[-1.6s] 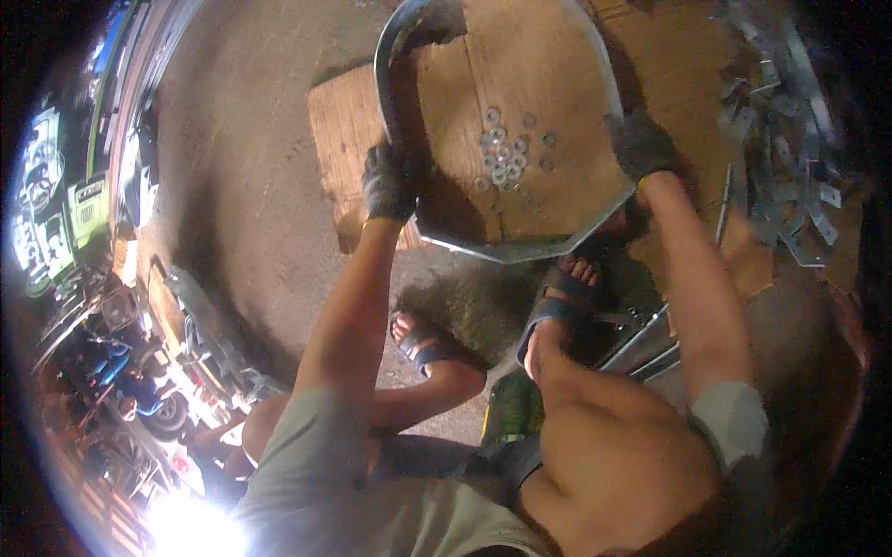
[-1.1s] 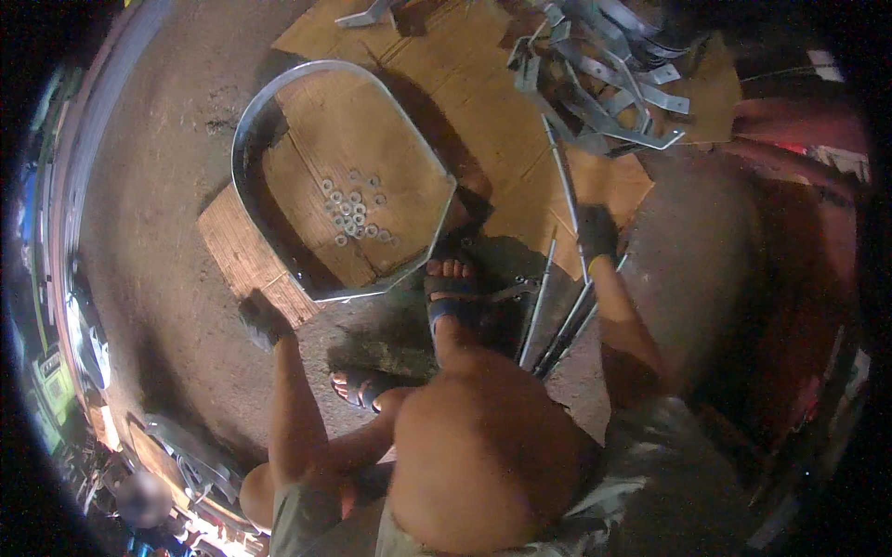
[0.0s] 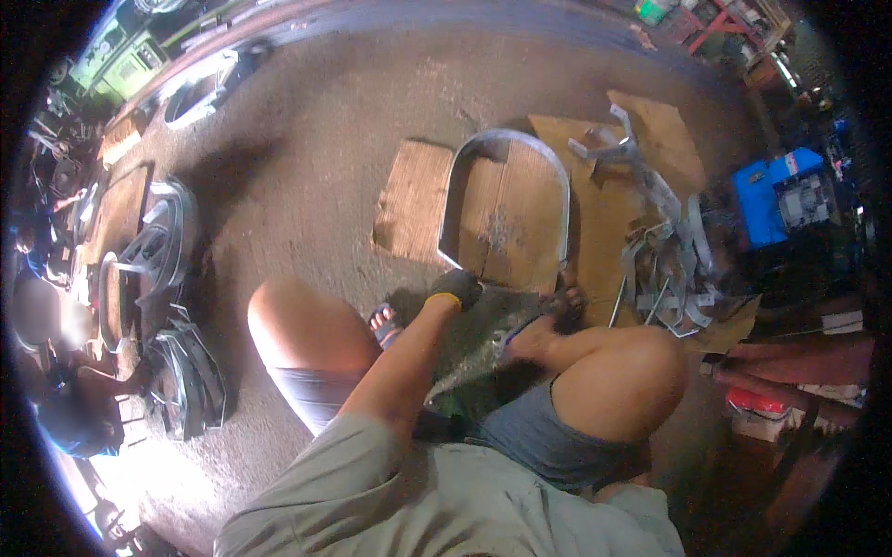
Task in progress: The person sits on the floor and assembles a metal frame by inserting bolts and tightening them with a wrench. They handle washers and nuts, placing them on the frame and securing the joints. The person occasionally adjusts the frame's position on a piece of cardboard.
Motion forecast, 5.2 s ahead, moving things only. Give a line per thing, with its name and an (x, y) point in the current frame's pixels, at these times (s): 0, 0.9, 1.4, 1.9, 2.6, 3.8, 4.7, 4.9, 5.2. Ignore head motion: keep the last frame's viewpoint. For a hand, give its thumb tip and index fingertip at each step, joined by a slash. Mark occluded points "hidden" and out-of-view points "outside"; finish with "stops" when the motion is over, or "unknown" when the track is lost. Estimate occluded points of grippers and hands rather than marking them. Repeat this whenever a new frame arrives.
threaded rod with sleeve: hidden hidden (722, 204) (636, 220) (603, 199) (592, 198) (597, 213) (601, 197) (608, 196)
left hand: (476, 289)/(471, 283) (545, 316)/(544, 305) (530, 230)/(532, 226) (506, 184)/(511, 179) (491, 172)/(490, 165) (480, 146)/(481, 151) (503, 205)/(502, 201) (503, 199)/(499, 194) (522, 192)/(504, 184)
right hand: (614, 328)/(623, 322) (659, 303)/(661, 294) (721, 213)/(716, 197) (600, 221)/(605, 220) (578, 197)/(578, 189) (565, 195)/(563, 185) (561, 216)/(564, 209) (560, 205)/(572, 199) (565, 202)/(582, 194)

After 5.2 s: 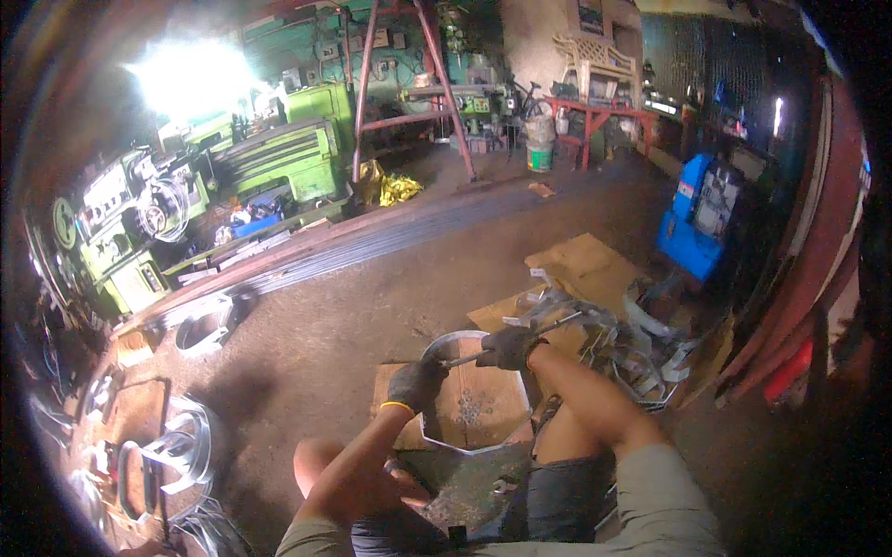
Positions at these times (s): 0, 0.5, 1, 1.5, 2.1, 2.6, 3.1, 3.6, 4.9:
U-shaped metal band: (463, 334) (463, 334) (463, 334) (463, 334) (459, 331) (453, 334) (458, 331) (442, 337) (437, 339)
threaded rod with sleeve: (509, 345) (527, 336) (538, 335) (499, 419) (487, 425) (480, 415) (484, 425) stops
left hand: (445, 370)/(435, 371) (469, 364)/(460, 361) (398, 387)/(395, 388) (416, 441)/(406, 436) (421, 438)/(419, 436) (418, 441)/(418, 439) (427, 440)/(422, 437) stops
right hand: (479, 364)/(494, 354) (502, 347)/(509, 327) (542, 332)/(536, 331) (493, 421)/(498, 421) (476, 426)/(483, 425) (472, 415)/(472, 412) (474, 424)/(483, 426) (480, 426)/(490, 428) (472, 422)/(481, 426)

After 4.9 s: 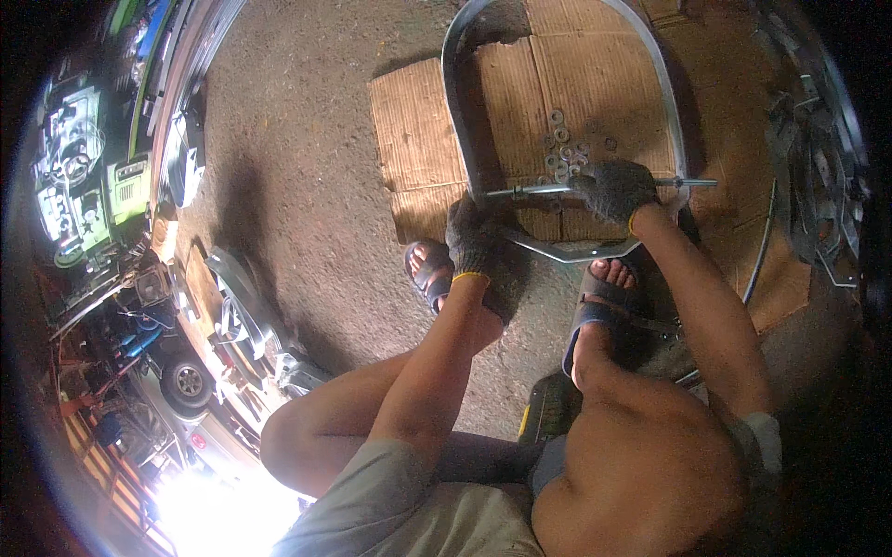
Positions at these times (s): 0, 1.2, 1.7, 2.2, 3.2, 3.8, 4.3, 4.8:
U-shaped metal band: (474, 8) (475, 15) (472, 23) (466, 26) (461, 43) stops
threaded rod with sleeve: (599, 187) (602, 209) (605, 208) (600, 199) (599, 170) (600, 171) (598, 161) (603, 191)
left hand: (498, 212)/(488, 199) (464, 198)/(476, 192) (469, 202)/(480, 196) (467, 199)/(485, 197) (482, 203)/(485, 185) (495, 213)/(489, 187) (486, 203)/(490, 185) (491, 213)/(499, 205)
right hand: (576, 184)/(590, 186) (579, 210)/(592, 202) (577, 210)/(594, 203) (570, 204)/(584, 194) (571, 174)/(585, 164) (570, 174)/(587, 166) (572, 171)/(587, 162) (569, 203)/(585, 197)

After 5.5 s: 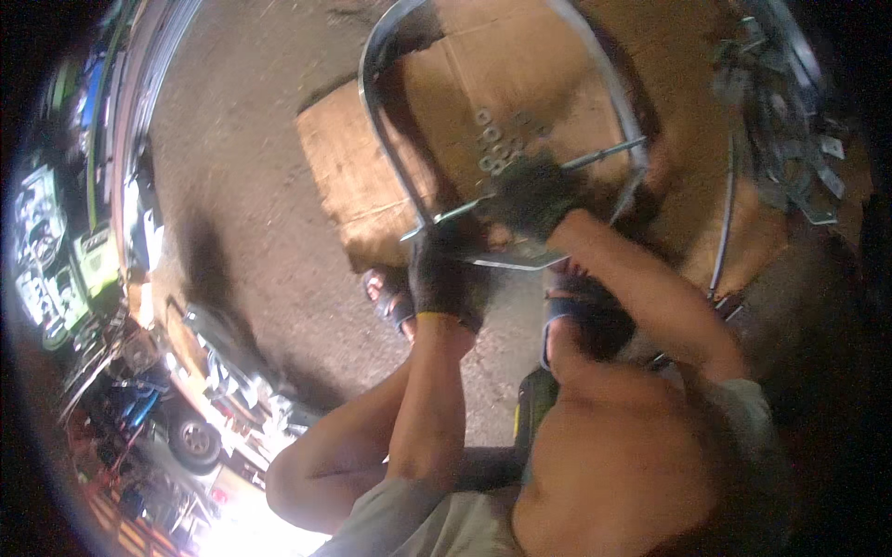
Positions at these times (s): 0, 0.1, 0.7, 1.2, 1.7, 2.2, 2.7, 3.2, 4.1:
U-shaped metal band: (407, 8) outside outside outside outside outside outside outside (380, 38)
angled metal bracket: (534, 262) (529, 262) (520, 263) (536, 261) (543, 258) (537, 264) (537, 264) (544, 261) (552, 260)
threaded rod with sleeve: (524, 188) (520, 191) (523, 189) (523, 192) (516, 197) (513, 202) (514, 204) (514, 200) (514, 195)
left hand: (458, 224)/(471, 216) (439, 222)/(460, 213) (433, 225)/(408, 217) (558, 191)/(555, 169) (558, 187)/(557, 177) (546, 204)/(549, 192) (545, 204)/(553, 186) (556, 199)/(561, 178) (557, 189)/(554, 180)
right hand: (486, 199)/(507, 190) (484, 203)/(496, 202) (493, 211)/(495, 209) (659, 134)/(663, 130) (617, 146)/(628, 133) (618, 159)/(616, 145) (636, 153)/(620, 151) (642, 150)/(634, 157) (643, 154)/(634, 145)

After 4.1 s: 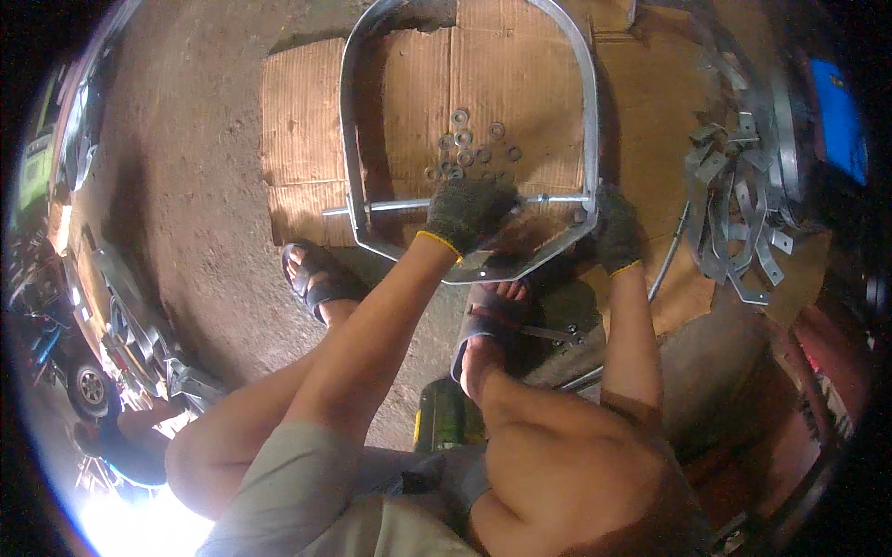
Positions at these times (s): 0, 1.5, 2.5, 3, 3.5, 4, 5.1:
U-shaped metal band: (397, 4) outside outside stops
angled metal bracket: (481, 276) (484, 276) (425, 265) stops
threaded rod with sleeve: (460, 203) (457, 209) (454, 222) (460, 224) (460, 224) (461, 226) (463, 217)
small metal washer: hidden (491, 130) (496, 131) (600, 235) (596, 242) hidden (552, 226)
left hand: (505, 209)/(505, 199) (517, 212)/(505, 206) (521, 245)/(511, 222) (521, 243)/(510, 227) (519, 248)/(508, 224) (519, 247)/(508, 223) (531, 245)/(524, 213)
right hand: (598, 198)/(591, 187) (589, 190)/(588, 184) (499, 149)/(502, 143) (612, 229)/(605, 216) (600, 246)/(601, 222) (588, 245)/(588, 237) (569, 223)/(554, 219)

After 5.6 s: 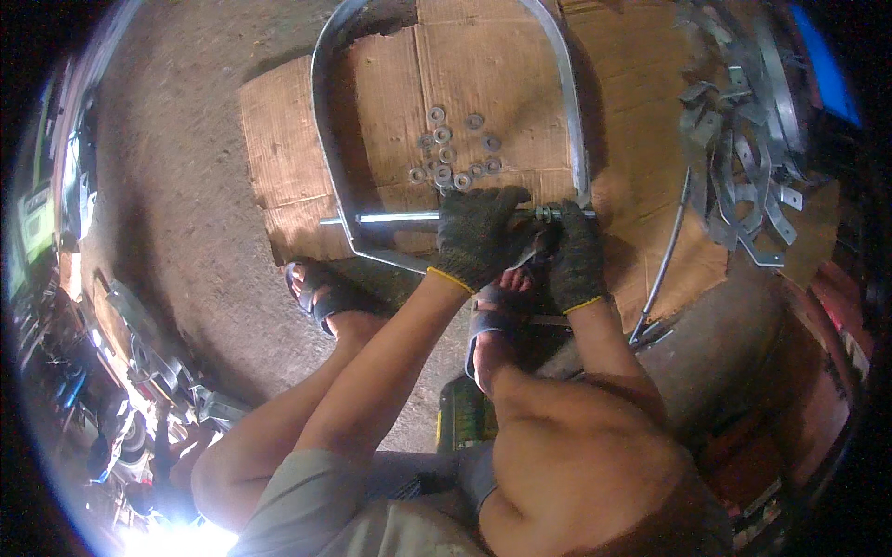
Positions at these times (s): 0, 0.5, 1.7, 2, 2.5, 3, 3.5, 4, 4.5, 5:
U-shaped metal band: (355, 6) (355, 6) (337, 26) (334, 28) outside outside outside outside outside outside
angled metal bracket: (421, 266) (421, 266) (491, 267) (489, 266) (476, 270) (471, 274) (471, 273) (470, 283) (463, 284) (474, 283)
threaded rod with sleeve: (457, 216) (454, 217) (453, 199) (451, 198) (455, 201) (453, 197) (450, 197) (451, 184) (455, 198) (457, 198)
small metal washer: (546, 213) (540, 218) (535, 180) (535, 177) (537, 180) (523, 177) (517, 181) (500, 166) (521, 181) (529, 180)
left hand: (538, 224)/(523, 201) (531, 230)/(518, 198) (515, 193)/(519, 182) (514, 191)/(517, 182) (508, 191)/(515, 186) (504, 185)/(504, 179) (499, 187)/(496, 181) (492, 173)/(492, 168) (508, 185)/(501, 182) (513, 188)/(510, 180)
right hand: (558, 209)/(554, 209) (552, 216)/(543, 220) (588, 183)/(586, 171) (584, 189)/(583, 172) (584, 198)/(585, 178) (581, 178)/(572, 167) (570, 195)/(566, 186) (574, 207)/(574, 186) (565, 211)/(564, 195) (583, 205)/(576, 193)

